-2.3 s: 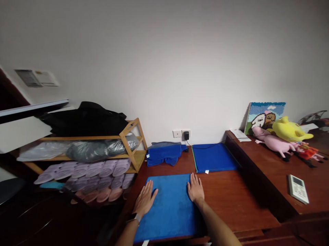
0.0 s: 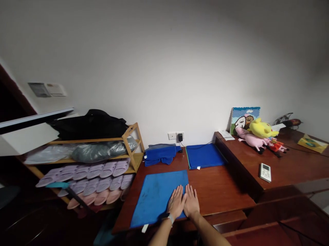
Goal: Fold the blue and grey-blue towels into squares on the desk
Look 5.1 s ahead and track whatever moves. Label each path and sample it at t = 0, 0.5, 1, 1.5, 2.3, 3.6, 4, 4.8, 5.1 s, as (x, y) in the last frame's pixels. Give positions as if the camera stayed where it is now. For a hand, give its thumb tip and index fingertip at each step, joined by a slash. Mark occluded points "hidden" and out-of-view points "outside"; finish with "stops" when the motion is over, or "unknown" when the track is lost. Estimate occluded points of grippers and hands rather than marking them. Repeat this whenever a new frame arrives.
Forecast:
left hand: (186, 195)/(185, 186) (150, 204)/(147, 194) (151, 203)/(148, 194) (158, 199)/(156, 189) (151, 204)/(146, 194) (181, 194)/(179, 184) (152, 195)/(147, 187) (151, 196)/(146, 188) (164, 189)/(160, 179)
right hand: (184, 197)/(184, 187) (184, 196)/(187, 186) (184, 205)/(187, 194) (184, 204)/(186, 193) (184, 206)/(187, 194) (182, 193)/(185, 184) (182, 193)/(185, 184) (182, 187)/(185, 179) (182, 187)/(184, 179)

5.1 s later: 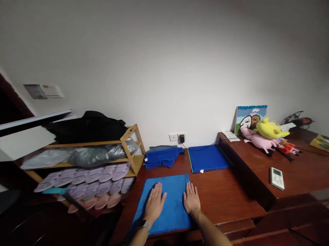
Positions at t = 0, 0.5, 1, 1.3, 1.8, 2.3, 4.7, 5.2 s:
left hand: (165, 195)/(161, 184) (167, 196)/(164, 187) (155, 197)/(150, 189) (154, 198)/(149, 189) (152, 197)/(149, 189) (182, 185)/(180, 178) unknown
right hand: (185, 192)/(187, 183) (184, 192)/(187, 183) (184, 191)/(187, 182) (183, 183)/(186, 175) unknown

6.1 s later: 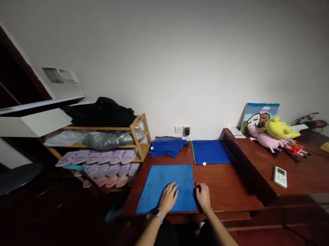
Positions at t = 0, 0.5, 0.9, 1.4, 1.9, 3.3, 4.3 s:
left hand: (178, 190)/(179, 186) (176, 192)/(179, 183) (177, 191)/(179, 183) (185, 176)/(186, 171) (172, 172)/(170, 166) (158, 180)/(154, 171) (186, 185)/(186, 175)
right hand: (199, 187)/(196, 185) (188, 172)/(190, 165) (187, 173)/(188, 166) (187, 172)/(188, 165) (187, 172)/(188, 165) (186, 172)/(189, 165) (187, 184)/(188, 176)

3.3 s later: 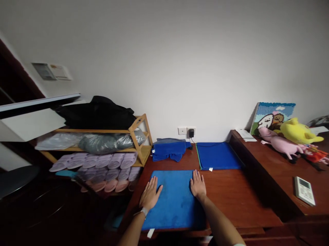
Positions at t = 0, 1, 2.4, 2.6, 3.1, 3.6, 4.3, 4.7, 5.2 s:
left hand: (161, 188)/(156, 178) (192, 195)/(191, 182) (185, 206)/(185, 191) (194, 210)/(192, 195) (152, 214)/(148, 199) (151, 213)/(147, 199) (173, 193)/(169, 182) unknown
right hand: (192, 179)/(194, 171) (192, 193)/(194, 183) (193, 207)/(195, 194) (193, 209)/(194, 195) (193, 208)/(196, 195) (193, 193)/(196, 184) (193, 194)/(195, 184) (193, 194)/(195, 184) (191, 184)/(193, 176)

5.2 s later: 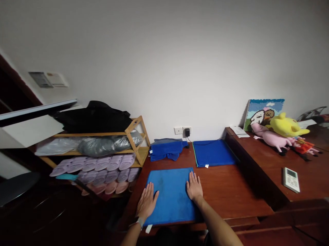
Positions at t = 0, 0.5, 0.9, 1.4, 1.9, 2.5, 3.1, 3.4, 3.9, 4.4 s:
stack of dark blue and green towels: (213, 152) (213, 152) (213, 152) (213, 152) (213, 152) (213, 152) (213, 152) (213, 152) (214, 155) (223, 178)
left hand: (158, 193)/(153, 183) (186, 186)/(184, 175) (158, 186)/(154, 177) (157, 186)/(153, 178) (190, 176)/(188, 167) (158, 179)/(156, 172) (145, 192)/(145, 187) (146, 192)/(146, 185) (147, 196)/(147, 186) (143, 201)/(145, 194)
right hand: (188, 181)/(190, 173) (188, 182)/(190, 174) (188, 182)/(190, 174) (187, 175)/(190, 167) (187, 176)/(188, 168) (187, 175)/(190, 167) (187, 174)/(189, 167) (197, 169)/(195, 165) (209, 170)/(210, 163) (215, 202)/(215, 192)

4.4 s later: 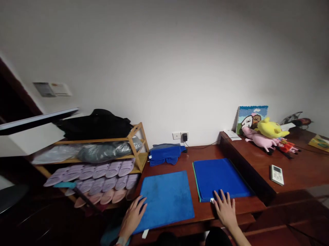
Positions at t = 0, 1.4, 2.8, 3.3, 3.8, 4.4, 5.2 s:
light blue towel: (165, 198) (222, 209) (220, 176) (212, 163) (210, 155) stops
stack of dark blue and green towels: (220, 178) (225, 168) (218, 194) (205, 180) (202, 169) hidden hidden
left hand: (145, 205)/(147, 199) (186, 176)/(184, 176) (177, 197)/(178, 192) unknown
right hand: (214, 201)/(214, 192) (248, 171)/(242, 170) (221, 193)/(221, 185) (209, 178)/(213, 171) (208, 167)/(211, 161) (173, 167)/(171, 162) (168, 145)/(167, 139)

